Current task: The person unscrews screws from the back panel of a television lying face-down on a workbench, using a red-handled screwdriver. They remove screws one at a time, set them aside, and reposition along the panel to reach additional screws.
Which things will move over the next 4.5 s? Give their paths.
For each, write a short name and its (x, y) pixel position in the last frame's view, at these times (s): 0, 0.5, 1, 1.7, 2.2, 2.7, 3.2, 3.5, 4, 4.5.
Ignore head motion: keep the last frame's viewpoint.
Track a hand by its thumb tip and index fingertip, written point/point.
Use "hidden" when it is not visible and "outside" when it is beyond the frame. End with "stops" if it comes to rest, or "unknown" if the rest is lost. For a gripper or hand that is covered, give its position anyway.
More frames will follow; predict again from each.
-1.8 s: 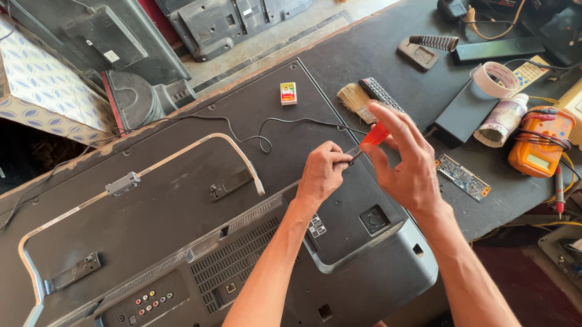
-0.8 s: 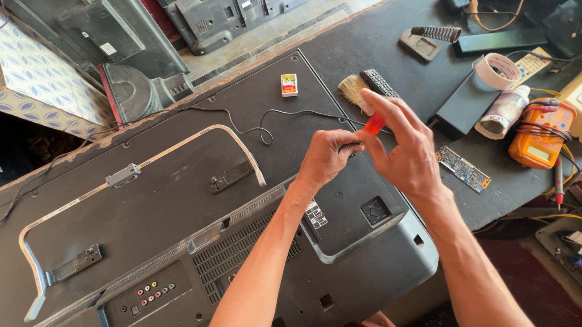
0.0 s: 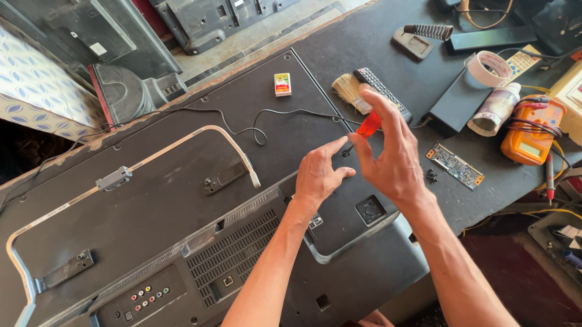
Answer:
red-handled screwdriver: (366, 129) (363, 130) (364, 131) (365, 134) (372, 131) (382, 131) outside outside outside outside
small black screw: hidden hidden hidden hidden hidden hidden hidden hidden (453, 226) (445, 252)
left hand: (354, 173)/(343, 136) (355, 173)/(343, 137) (355, 172)/(344, 135) (355, 173)/(346, 137) (360, 173)/(349, 135) (359, 173)/(348, 136) (436, 180)/(442, 175) (438, 174)/(441, 175) (449, 227)/(453, 223) (438, 254)/(444, 244)
right hand: (356, 137)/(370, 100) (344, 140)/(363, 94) (347, 143)/(366, 96) (355, 135)/(367, 98) (364, 135)/(368, 95) (362, 137)/(385, 97) outside (581, 258)/outside outside outside

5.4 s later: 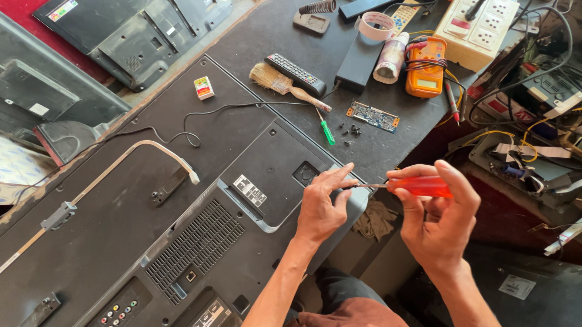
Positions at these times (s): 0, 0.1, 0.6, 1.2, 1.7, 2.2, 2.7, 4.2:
red-handled screwdriver: (409, 186) (404, 185) (390, 184) (383, 184) stops
small black screw: (353, 185) (352, 185) (345, 186) stops
left hand: (349, 192)/(353, 164) (343, 194)/(349, 162) (345, 204)/(344, 164) (346, 204)/(338, 157) (346, 205)/(339, 160) stops
right hand: (400, 188)/(441, 162) (397, 188)/(432, 162) (382, 186)/(413, 162) (376, 187)/(404, 162) (379, 187)/(409, 162) (382, 189)/(413, 165) (382, 188)/(411, 165) (381, 189)/(407, 169)

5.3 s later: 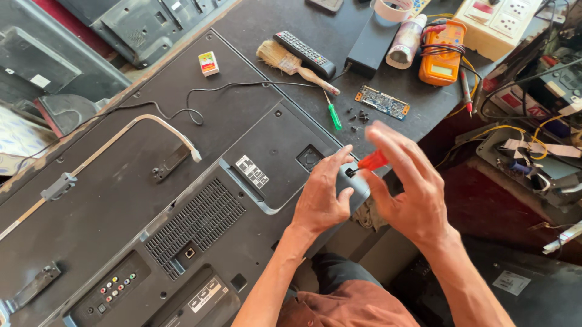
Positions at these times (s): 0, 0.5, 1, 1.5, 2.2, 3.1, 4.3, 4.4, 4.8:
red-handled screwdriver: (371, 162) (364, 172) (350, 175) (352, 175) (369, 161) (359, 154) (336, 177) (331, 179) (332, 186)
small black screw: (350, 173) (337, 188) (333, 194) (331, 190) hidden (340, 159) (314, 188) (313, 191) (305, 203)
small black screw: hidden hidden hidden hidden hidden hidden (197, 259) (188, 267) (171, 289)
left hand: (350, 192)/(349, 146) (287, 214)/(292, 185) (285, 216)/(290, 194) (283, 215)/(288, 193) (354, 132)/(357, 123) (357, 115)/(356, 117) (193, 268)/(193, 259) (183, 275)/(184, 265) (168, 302)/(167, 292)
right hand: (365, 172)/(375, 136) (357, 174)/(361, 137) (344, 179)/(340, 145) (343, 177)/(349, 141) (351, 172)/(351, 145) (356, 156)/(357, 125) (327, 180)/(331, 153) (328, 180)/(329, 158) (329, 183)/(335, 163)

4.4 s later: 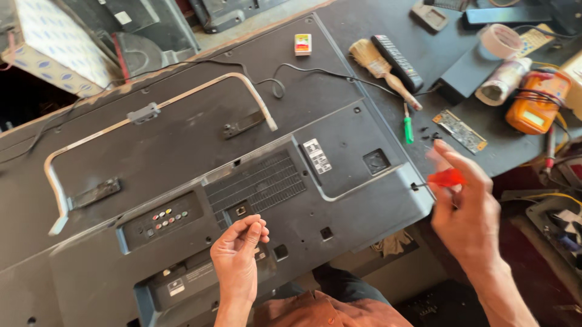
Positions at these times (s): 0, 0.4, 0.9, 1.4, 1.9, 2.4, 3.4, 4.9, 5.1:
red-handled screwdriver: (441, 180) (442, 186) (384, 293) (366, 294) (367, 304) (378, 286) (354, 267) (322, 274) (320, 273)
small black screw: (415, 186) (403, 195) hidden hidden hidden hidden hidden hidden hidden
small black screw: (262, 219) (242, 233) (290, 249) (297, 261) (310, 265) (306, 260) (307, 255) (296, 279) (295, 280)
left hand: (257, 225)/(258, 216) (237, 243)/(237, 234) (281, 255)/(286, 247) (289, 262)/(297, 255) (304, 269)/(309, 257) (305, 260)/(296, 232) (290, 259)/(275, 229) (288, 267)/(278, 239) (296, 275)/(291, 251)
right hand: (432, 180)/(451, 159) (434, 183)/(461, 165) (376, 286)/(451, 293) (355, 289)/(423, 285) (355, 300)/(409, 297) (367, 280)/(426, 283) (346, 264)/(380, 260) (324, 272)/(321, 250) (319, 275)/(321, 249)

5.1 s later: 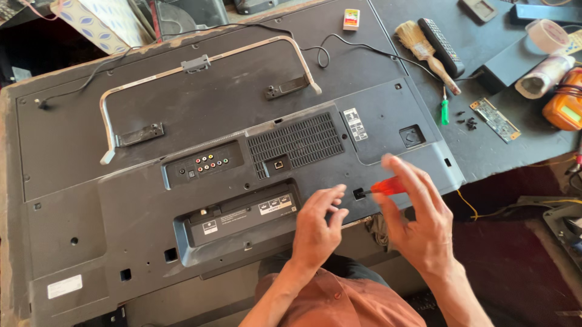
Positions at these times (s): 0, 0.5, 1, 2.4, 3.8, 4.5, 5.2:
red-handled screwdriver: (386, 187) (382, 187) (383, 189) (380, 194) (417, 187) (430, 190) (307, 250)
left hand: (342, 210)/(342, 185) (347, 205)/(359, 181) (360, 204)/(360, 184) (367, 194)/(375, 181) (513, 87)/(510, 93) (289, 151)/(291, 148) (226, 240)/(228, 235)
right hand: (381, 193)/(393, 162) (373, 189)/(390, 155) (375, 188)/(388, 158) (376, 188)/(384, 160) (397, 198)/(408, 186) (453, 169)/(416, 183) (353, 227)/(312, 241)

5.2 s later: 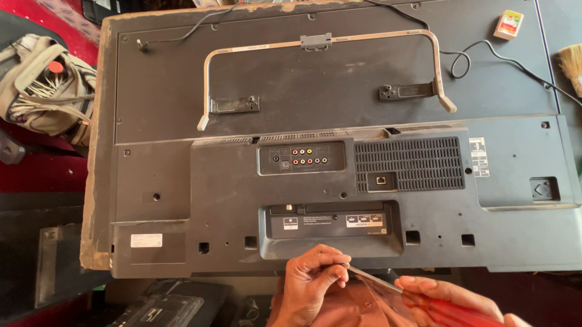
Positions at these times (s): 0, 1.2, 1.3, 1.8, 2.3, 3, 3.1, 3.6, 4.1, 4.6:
red-handled screwdriver: (423, 302) (430, 305) (422, 302) (397, 305) (383, 303) (353, 292) (353, 291) (354, 293) (370, 273) (408, 247)
small black screw: (346, 265) (323, 251) (327, 261) (308, 268) (293, 270) (266, 265) (264, 263) (270, 256) (296, 225) (333, 204)
left hand: (343, 269)/(346, 263) (314, 248)/(320, 247) (315, 258)/(319, 255) (298, 265)/(303, 263) (282, 267)/(286, 263) (257, 265)/(267, 255) (255, 264)/(266, 253) (258, 259)/(268, 255) (247, 246)/(257, 236) (227, 218)/(227, 212)
right hand: (513, 311)/(420, 287) (514, 323)/(426, 289) (511, 320)/(428, 288) (399, 310)/(402, 293) (386, 303)/(390, 286) (352, 290)/(357, 280) (353, 290)/(359, 279) (353, 292)/(360, 281) (352, 262)/(451, 275) (405, 233)/(480, 254)

